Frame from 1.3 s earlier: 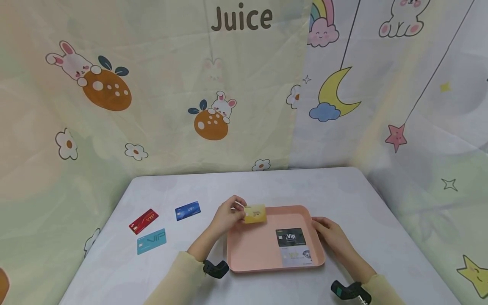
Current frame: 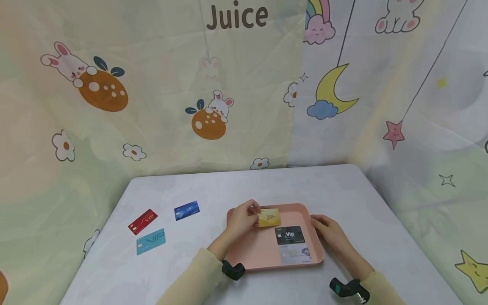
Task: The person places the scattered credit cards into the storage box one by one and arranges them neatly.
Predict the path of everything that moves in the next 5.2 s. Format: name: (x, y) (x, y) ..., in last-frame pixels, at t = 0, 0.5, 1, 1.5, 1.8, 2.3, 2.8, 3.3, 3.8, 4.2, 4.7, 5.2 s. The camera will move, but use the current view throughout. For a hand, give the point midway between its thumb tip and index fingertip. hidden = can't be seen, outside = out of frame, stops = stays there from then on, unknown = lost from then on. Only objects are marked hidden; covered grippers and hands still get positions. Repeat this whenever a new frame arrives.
gold VIP card: (268, 218) (274, 218) (276, 219) (280, 221) (285, 220) stops
left hand: (261, 216) (265, 220) (268, 223) (272, 225) (278, 227) (279, 227) (274, 222) (266, 223) (254, 222) (237, 222) (218, 225) (196, 232)

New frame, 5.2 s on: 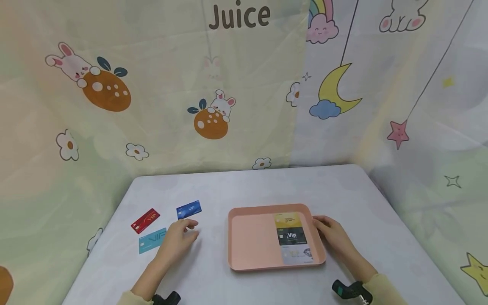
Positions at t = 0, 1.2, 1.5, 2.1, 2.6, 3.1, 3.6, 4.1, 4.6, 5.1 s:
teal VIP card: (152, 241) (153, 240) (152, 239) (152, 238) (158, 237) (163, 237) (169, 234) (181, 226) (200, 220) (216, 222)
left hand: (198, 232) (149, 242) (149, 242) (148, 242) (149, 237) (154, 237) (161, 233) (172, 225) (189, 217) (206, 218)

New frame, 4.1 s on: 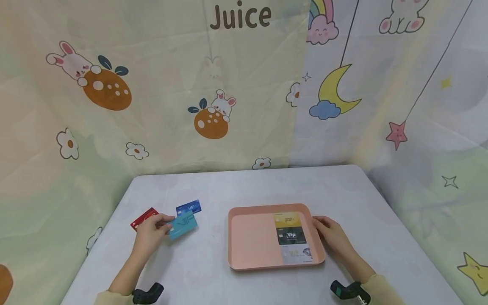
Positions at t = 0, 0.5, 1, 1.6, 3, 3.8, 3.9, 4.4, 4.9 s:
teal VIP card: (181, 225) (200, 219) (216, 221) (236, 229) (261, 248) (262, 255) stops
left hand: (172, 224) (189, 216) (206, 217) (226, 223) (256, 241) (256, 249) (256, 248) (256, 243) (250, 240)

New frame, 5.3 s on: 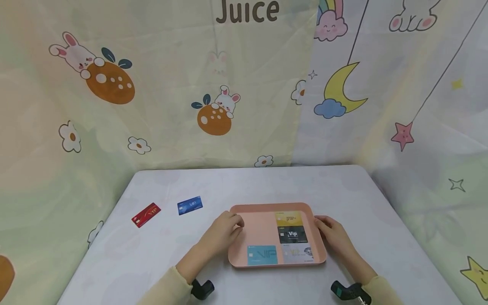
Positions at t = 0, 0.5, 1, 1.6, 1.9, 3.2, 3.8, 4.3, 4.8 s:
left hand: (244, 229) (231, 214) (213, 207) (191, 204) (185, 207) (181, 207) (179, 202) (182, 202) (186, 200)

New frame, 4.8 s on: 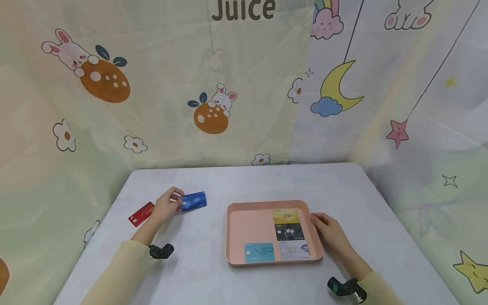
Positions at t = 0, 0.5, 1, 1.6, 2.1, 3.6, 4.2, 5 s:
dark blue VIP card: (194, 202) (202, 199) (215, 200) (232, 208) (241, 213) (257, 225) (259, 230) (259, 234)
left hand: (183, 199) (191, 195) (203, 197) (220, 204) (229, 207) (248, 219) (250, 225) (250, 228)

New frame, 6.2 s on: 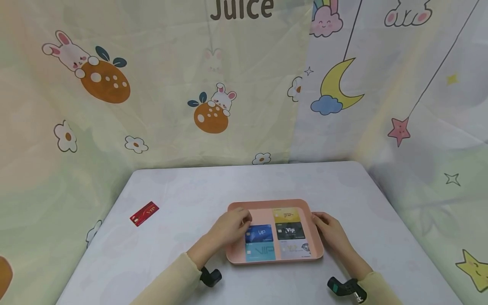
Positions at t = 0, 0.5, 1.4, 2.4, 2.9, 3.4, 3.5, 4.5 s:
left hand: (253, 224) (245, 219) (214, 211) (183, 209) (169, 211) (156, 213) (153, 213) (139, 219)

